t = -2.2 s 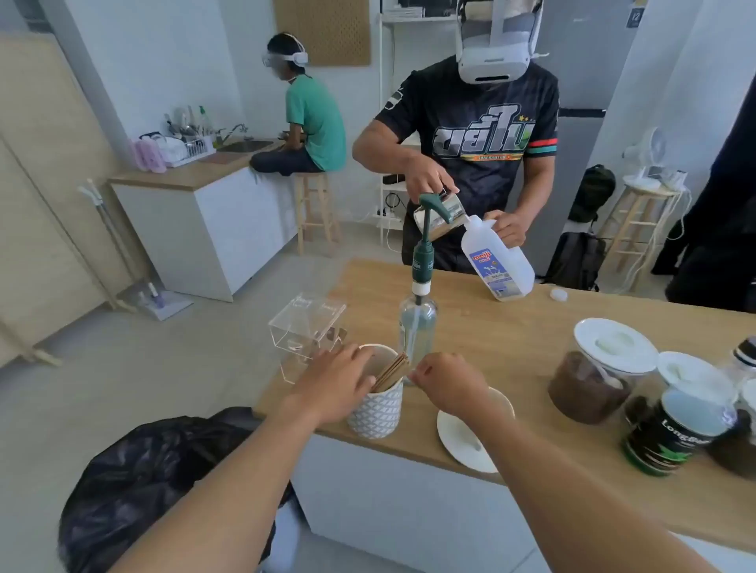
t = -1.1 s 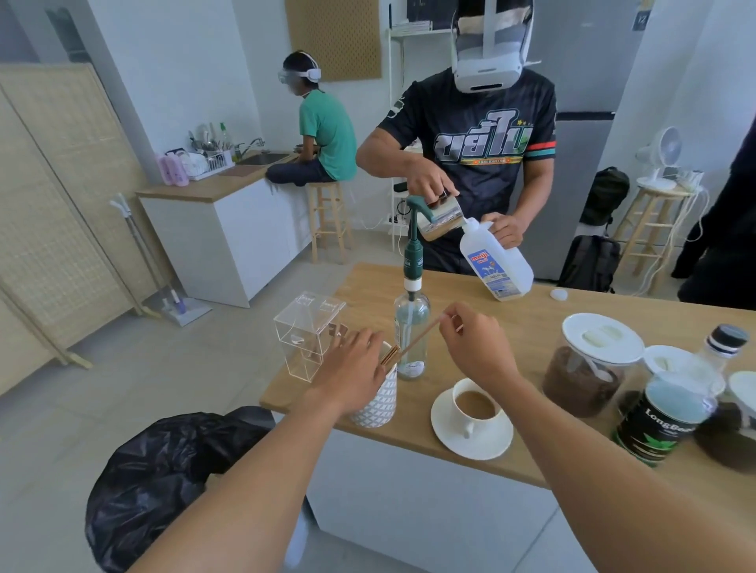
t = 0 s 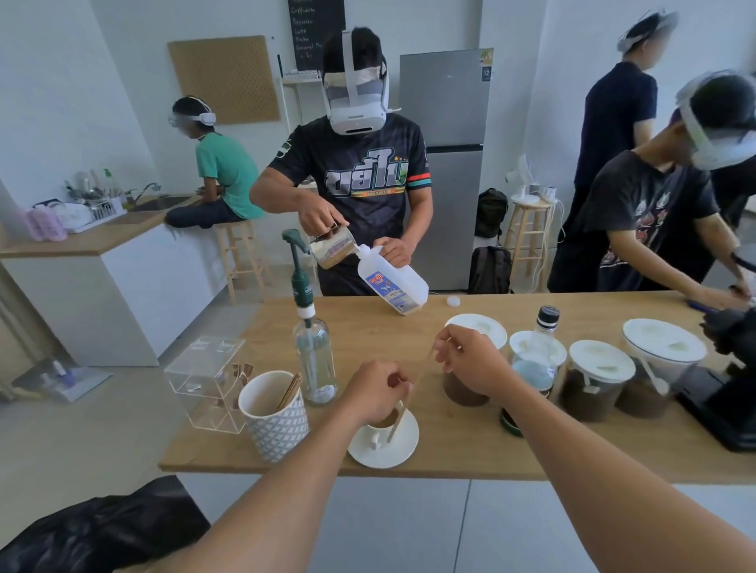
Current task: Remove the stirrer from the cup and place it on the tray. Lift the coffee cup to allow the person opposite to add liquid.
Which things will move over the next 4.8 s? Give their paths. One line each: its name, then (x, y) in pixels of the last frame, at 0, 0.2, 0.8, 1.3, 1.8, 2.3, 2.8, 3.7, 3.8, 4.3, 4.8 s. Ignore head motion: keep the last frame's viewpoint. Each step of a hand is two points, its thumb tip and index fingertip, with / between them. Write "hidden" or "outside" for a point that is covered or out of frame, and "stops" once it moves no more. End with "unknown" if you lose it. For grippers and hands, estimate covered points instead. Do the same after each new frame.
wooden stirrer: (412, 393) (413, 397) (375, 358) (370, 374) (368, 369) (375, 375) (376, 378) (372, 394) stops
left hand: (408, 383)/(408, 387) (412, 386)/(410, 395) (392, 378)/(396, 386) (346, 403)/(349, 398) (347, 416)/(351, 411) (346, 420)/(350, 414) (346, 426)/(351, 422) (375, 443)/(366, 399) (377, 442)/(368, 399) stops
right hand: (450, 345)/(439, 353) (440, 350)/(437, 359) (415, 386)/(414, 397) (413, 419)/(413, 428) (409, 415)/(410, 423) (407, 420)/(408, 424) (409, 420)/(407, 428) (396, 445)/(404, 405) (388, 446)/(398, 406) (374, 441)/(385, 397) (371, 440)/(386, 403)

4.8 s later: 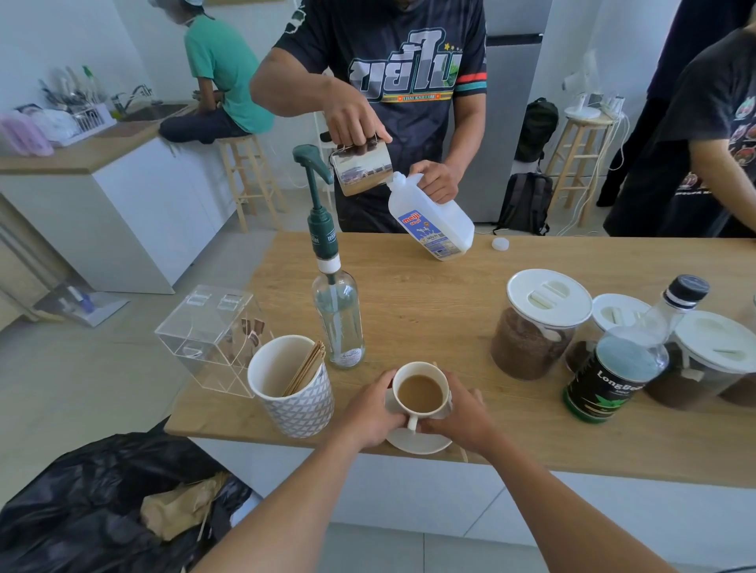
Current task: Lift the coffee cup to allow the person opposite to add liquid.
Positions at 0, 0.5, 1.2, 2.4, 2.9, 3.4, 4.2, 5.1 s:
white coffee cup: (421, 395) (419, 383) (393, 314) (351, 230) (348, 225) (347, 220) (361, 228) (427, 323)
left hand: (415, 421)/(411, 370) (413, 412)/(404, 362) (371, 348)/(375, 298) (320, 138)/(324, 158) (316, 141)/(322, 165) (316, 145)/(327, 169) (311, 131)/(307, 127) (418, 368)/(405, 296)
right hand: (411, 425)/(426, 374) (407, 419)/(424, 363) (379, 354)/(399, 298) (330, 258)/(361, 209) (324, 255)/(359, 206) (324, 252)/(358, 200) (336, 262)/(370, 209) (414, 369)/(430, 297)

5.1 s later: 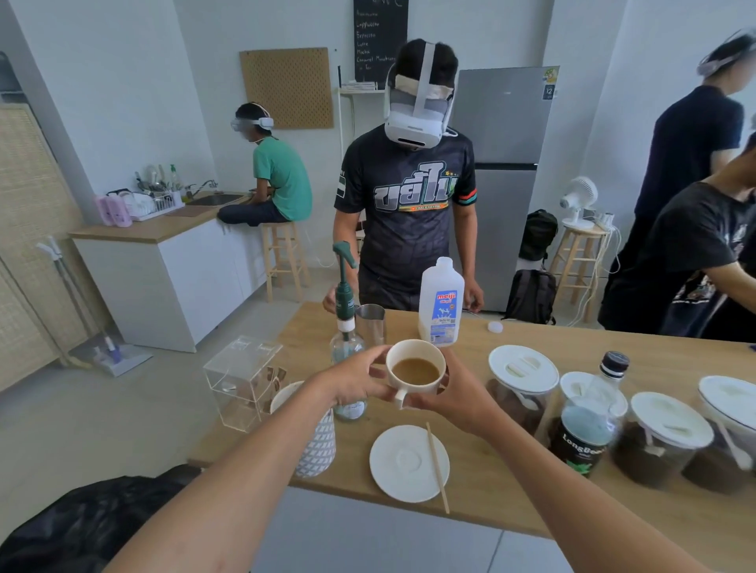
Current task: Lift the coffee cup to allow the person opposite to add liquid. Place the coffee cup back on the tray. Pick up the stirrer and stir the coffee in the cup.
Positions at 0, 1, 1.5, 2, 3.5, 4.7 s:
wooden stirrer: (437, 467) (437, 467) (437, 467) (437, 467) (421, 436) (411, 380)
white coffee cup: (415, 371) (407, 434) (408, 441) (406, 445) stops
left hand: (405, 404)/(400, 351) (404, 464)/(402, 424) (408, 465)/(403, 426) (404, 472)/(398, 433) (376, 443)/(380, 429) (375, 443)/(380, 428)
right hand: (400, 403)/(418, 352) (401, 464)/(412, 417) (400, 468)/(412, 426) (396, 473)/(410, 429) (430, 432)/(430, 441) (442, 383)/(435, 389)

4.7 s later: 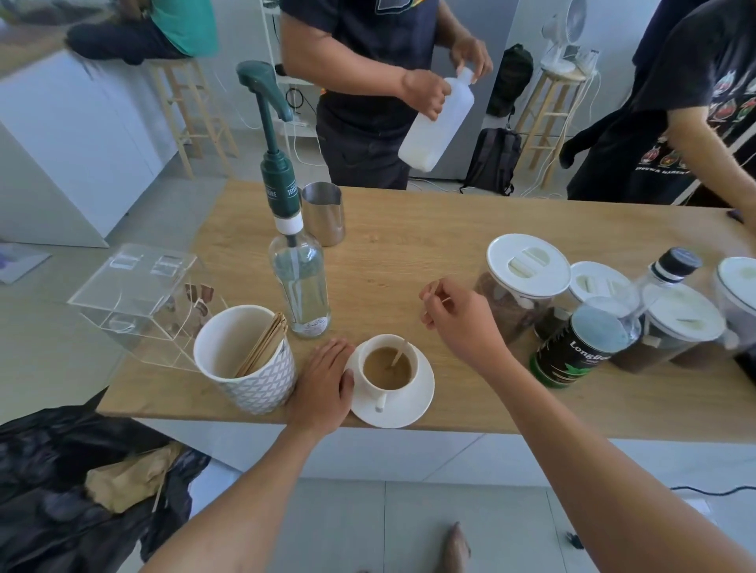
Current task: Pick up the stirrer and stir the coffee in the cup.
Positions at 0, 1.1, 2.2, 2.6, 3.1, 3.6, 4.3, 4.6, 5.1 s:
wooden stirrer: (416, 327) (413, 343) (411, 338) (424, 342) (414, 344) (416, 336) (422, 344) (421, 345) (404, 335)
right hand: (435, 296)/(426, 306) (431, 326)/(423, 333) (431, 322)/(424, 332) (444, 320)/(434, 328) (436, 325)/(425, 334) (440, 319)/(430, 326) (447, 319)/(435, 327) (439, 321)/(428, 329) (420, 323)/(412, 331)

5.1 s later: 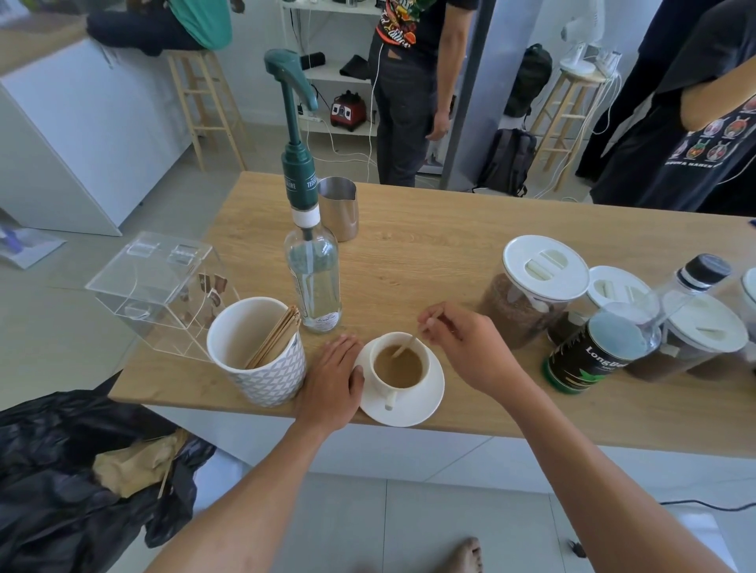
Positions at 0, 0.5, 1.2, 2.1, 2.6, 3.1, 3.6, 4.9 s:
wooden stirrer: (418, 333) (430, 344) (429, 347) (437, 337) (433, 348) (431, 343) (432, 337) (440, 344)
right hand: (435, 322)/(425, 330) (445, 323)/(435, 335) (446, 330)/(435, 338) (457, 319)/(446, 331) (457, 323)/(443, 336) (457, 323)/(443, 336) (460, 319)/(447, 335) (468, 320)/(455, 337)

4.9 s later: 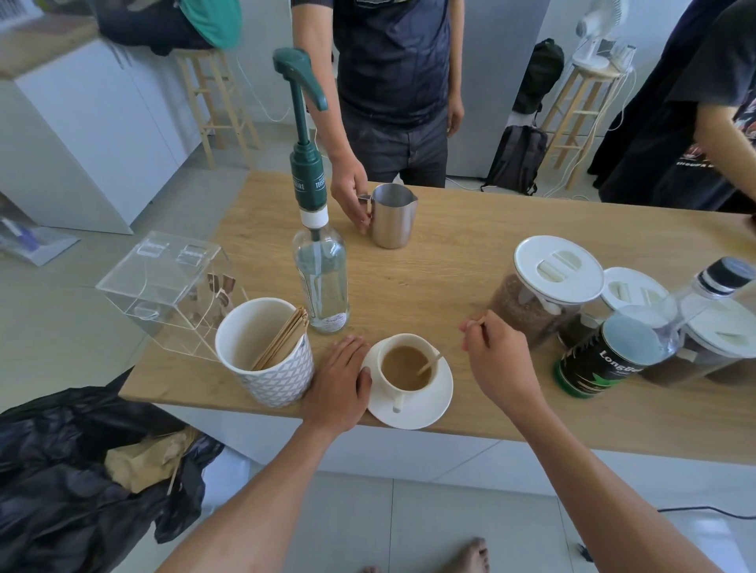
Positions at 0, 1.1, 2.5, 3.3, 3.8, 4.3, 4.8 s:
wooden stirrer: (449, 347) (450, 348) (436, 349) (445, 339) (447, 371) (477, 407) (455, 445)
left hand: (366, 364)/(367, 341) (366, 364)/(368, 342) (365, 365)/(366, 342) (364, 365)/(367, 342) (365, 364)/(367, 344) (358, 388)/(366, 384) (369, 435)/(365, 398)
right hand: (478, 323)/(465, 340) (478, 324)/(466, 340) (461, 330)/(446, 342) (471, 323)/(457, 334) (478, 364)/(461, 369) (503, 426)/(475, 419) (467, 488)/(446, 458)

